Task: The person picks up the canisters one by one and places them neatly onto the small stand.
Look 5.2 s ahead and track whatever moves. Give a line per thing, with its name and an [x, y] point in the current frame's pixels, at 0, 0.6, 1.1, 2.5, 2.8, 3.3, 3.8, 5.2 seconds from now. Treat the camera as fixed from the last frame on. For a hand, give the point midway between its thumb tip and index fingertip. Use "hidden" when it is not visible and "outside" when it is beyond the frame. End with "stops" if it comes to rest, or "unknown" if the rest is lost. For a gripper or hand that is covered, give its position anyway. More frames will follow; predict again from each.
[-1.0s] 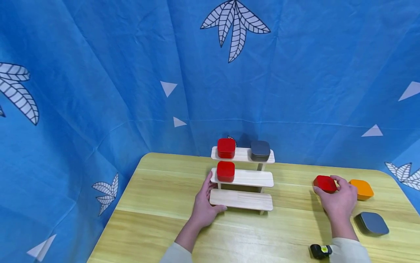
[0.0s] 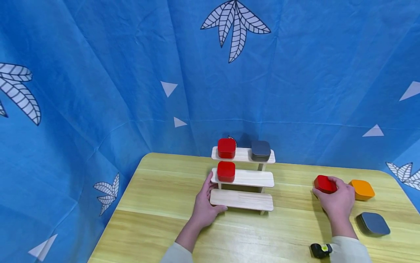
red square canister: [325, 184] [325, 184] [325, 184] [318, 181] [316, 180] [314, 179] [312, 179] [298, 176]
right hand: [322, 183] [322, 182] [323, 182] [315, 179] [313, 178] [311, 176] [309, 176] [296, 175]

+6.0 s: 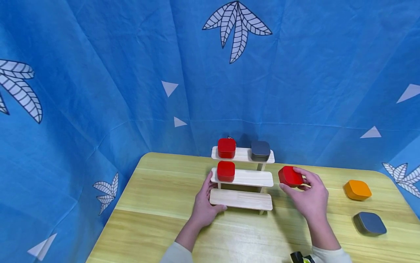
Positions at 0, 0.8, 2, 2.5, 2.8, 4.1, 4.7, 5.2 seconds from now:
red square canister: [291, 176] [283, 176] [272, 176] [268, 176] [265, 176] [260, 174] stops
right hand: [289, 175] [281, 174] [270, 175] [265, 176] [263, 175] [257, 173] [257, 174] [262, 177]

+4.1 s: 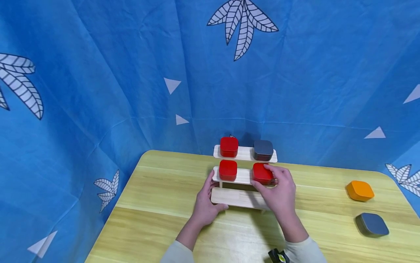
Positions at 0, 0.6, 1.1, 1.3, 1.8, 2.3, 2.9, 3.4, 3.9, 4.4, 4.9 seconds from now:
right hand: [259, 173] [260, 173] [265, 176] [266, 177] [271, 179] [278, 181] [287, 181] [298, 184] [306, 187] [312, 189] [319, 191]

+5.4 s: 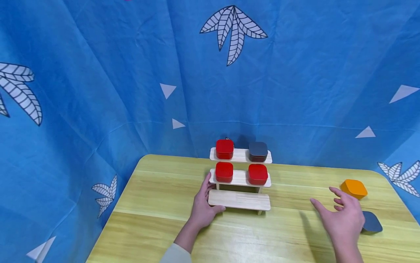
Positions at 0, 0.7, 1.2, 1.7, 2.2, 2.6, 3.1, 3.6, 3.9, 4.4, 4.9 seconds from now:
right hand: [321, 194] [333, 200] [342, 205] [350, 208] [352, 212] [356, 214] [359, 219] stops

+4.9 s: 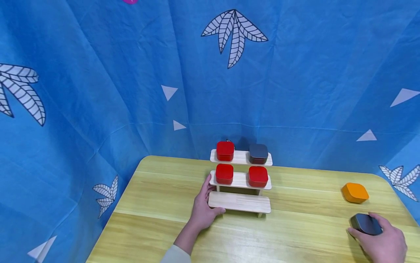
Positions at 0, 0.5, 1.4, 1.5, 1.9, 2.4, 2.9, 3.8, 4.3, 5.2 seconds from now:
dark gray square canister: [367, 224] [367, 224] [363, 224] [363, 224] [359, 224] [355, 221] [350, 221] [340, 222] [335, 221] [325, 218]
right hand: [362, 222] [361, 223] [358, 221] [357, 221] [354, 220] [349, 217] [345, 215] [335, 215] [331, 214] [321, 212]

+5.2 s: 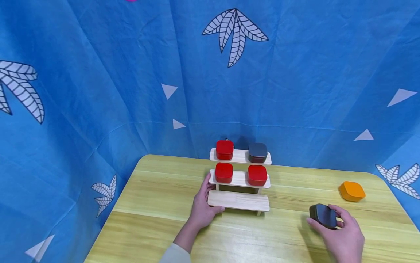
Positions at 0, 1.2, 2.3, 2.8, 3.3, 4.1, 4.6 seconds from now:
dark gray square canister: [323, 216] [310, 212] [298, 209] [292, 207] [283, 207] [271, 207] [267, 206]
right hand: [319, 210] [305, 207] [293, 204] [287, 204] [279, 203] [267, 205] [262, 204]

